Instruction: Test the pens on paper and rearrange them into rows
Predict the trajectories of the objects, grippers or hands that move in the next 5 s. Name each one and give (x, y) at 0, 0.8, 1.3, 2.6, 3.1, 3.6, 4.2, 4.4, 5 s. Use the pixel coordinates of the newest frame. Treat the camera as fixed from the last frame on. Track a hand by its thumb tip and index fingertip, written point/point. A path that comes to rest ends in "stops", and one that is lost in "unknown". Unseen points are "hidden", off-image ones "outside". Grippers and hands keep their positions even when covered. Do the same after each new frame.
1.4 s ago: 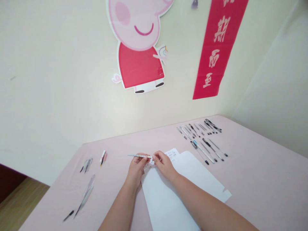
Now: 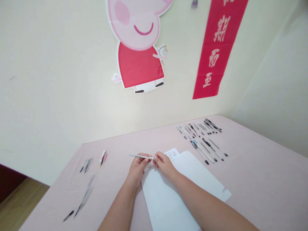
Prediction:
gray and white pen: (142, 157) (141, 156) (150, 158) (167, 160) stops
right hand: (153, 157)/(154, 162) (154, 158)/(152, 155) (156, 158)/(155, 159) (160, 169)/(159, 170) (161, 171)/(161, 172) stops

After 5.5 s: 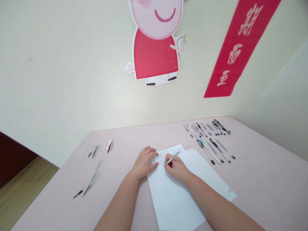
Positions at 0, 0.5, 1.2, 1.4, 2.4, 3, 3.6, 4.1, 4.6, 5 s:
gray and white pen: (173, 157) (176, 154) (179, 154) (179, 153) (183, 150) (182, 151) (178, 150) (177, 150) (172, 148) (171, 149)
translucent pen cap: hidden hidden (138, 151) (139, 156) (157, 153) (159, 154) (162, 154) (162, 154) (159, 152) (159, 151)
left hand: (157, 164)/(158, 156) (156, 163)/(159, 155) (139, 152)/(139, 151) (140, 157)/(139, 157) (160, 153)/(157, 153) (163, 156)/(160, 155) (164, 157)/(161, 156) (164, 157)/(161, 157) (160, 153)/(157, 152) (160, 153)/(157, 152)
right hand: (167, 165)/(167, 166) (169, 161)/(168, 162) (168, 158)/(167, 157) (169, 155)/(166, 156) (172, 150)/(173, 153) (171, 151)/(172, 154) (169, 152)/(168, 155) (169, 152)/(170, 159) (177, 145)/(177, 138) (175, 151)/(174, 151)

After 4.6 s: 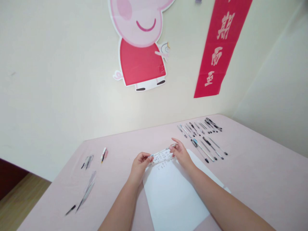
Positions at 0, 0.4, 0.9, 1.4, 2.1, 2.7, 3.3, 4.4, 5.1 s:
gray and white pen: (164, 151) (163, 152) (203, 139) (219, 142) (222, 144) (225, 147) stops
black ink refill: (103, 157) (103, 157) (103, 157) (103, 157) (103, 157) (103, 157) hidden hidden (138, 152)
white and pink pen barrel: (103, 153) (103, 153) (103, 153) (103, 153) (103, 153) (103, 153) (106, 149) (136, 147) (135, 150)
left hand: (153, 157)/(150, 157) (153, 157)/(151, 157) (155, 159)/(153, 156) (155, 160)/(153, 157) (156, 160)/(154, 157) (150, 157)/(150, 155) (117, 152)/(111, 147) (136, 155)/(138, 149) (135, 154)/(135, 152)
right hand: (170, 148)/(169, 141) (168, 153)/(167, 154) (203, 140)/(201, 141) (225, 147)/(224, 148) (213, 138)/(213, 138) (157, 179)/(158, 183) (158, 178)/(158, 182) (156, 178)/(156, 180) (156, 178)/(156, 180)

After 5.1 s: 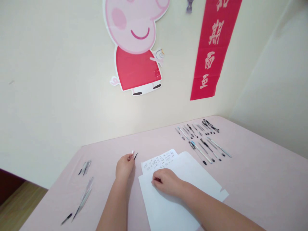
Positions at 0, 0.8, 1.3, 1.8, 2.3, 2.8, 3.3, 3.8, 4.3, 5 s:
black ink refill: (136, 156) (139, 161) (139, 161) (139, 161) (139, 160) (148, 154) (159, 161) (159, 163) (152, 175) (154, 177)
left hand: (133, 158)/(134, 156) (132, 157)/(130, 152) (132, 161)/(132, 154) (132, 160)/(132, 162) (135, 170)/(135, 168) (148, 163)/(145, 164) (160, 171)/(156, 171) (150, 155)/(153, 157) (145, 156)/(144, 149) (150, 155)/(147, 149)
right hand: (154, 182)/(154, 184) (155, 182)/(155, 185) (155, 182)/(155, 185) (155, 182)/(155, 185) (154, 182)/(155, 185) (155, 175)/(155, 179) (160, 157)/(161, 161) (158, 161)/(160, 166) (150, 177)/(154, 179) (150, 176)/(154, 178)

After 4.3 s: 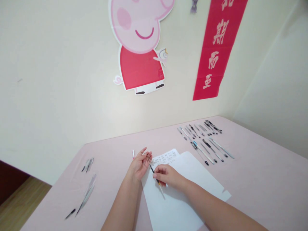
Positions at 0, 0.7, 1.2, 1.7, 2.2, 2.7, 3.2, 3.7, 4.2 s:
black ink refill: (154, 173) (156, 175) (161, 173) (162, 172) (162, 170) (165, 170) (167, 174) (166, 167) (164, 158)
white and pink pen barrel: (133, 154) (133, 154) (133, 154) (133, 154) (133, 154) (133, 154) (133, 153) (142, 150) (146, 152)
left hand: (147, 155)/(146, 148) (152, 154)/(149, 148) (155, 155)/(153, 150) (156, 155)/(155, 150) (158, 156)/(156, 150) (135, 155)/(133, 151) (132, 157)/(132, 153) (143, 152)/(144, 150) (150, 152)/(149, 151)
right hand: (152, 176)/(156, 177) (152, 174)/(156, 176) (156, 164)/(159, 168) (158, 161)/(161, 163) (158, 160)/(160, 167) (159, 161)/(160, 165) (160, 158)/(160, 165) (164, 153)/(165, 159) (168, 151)/(168, 155)

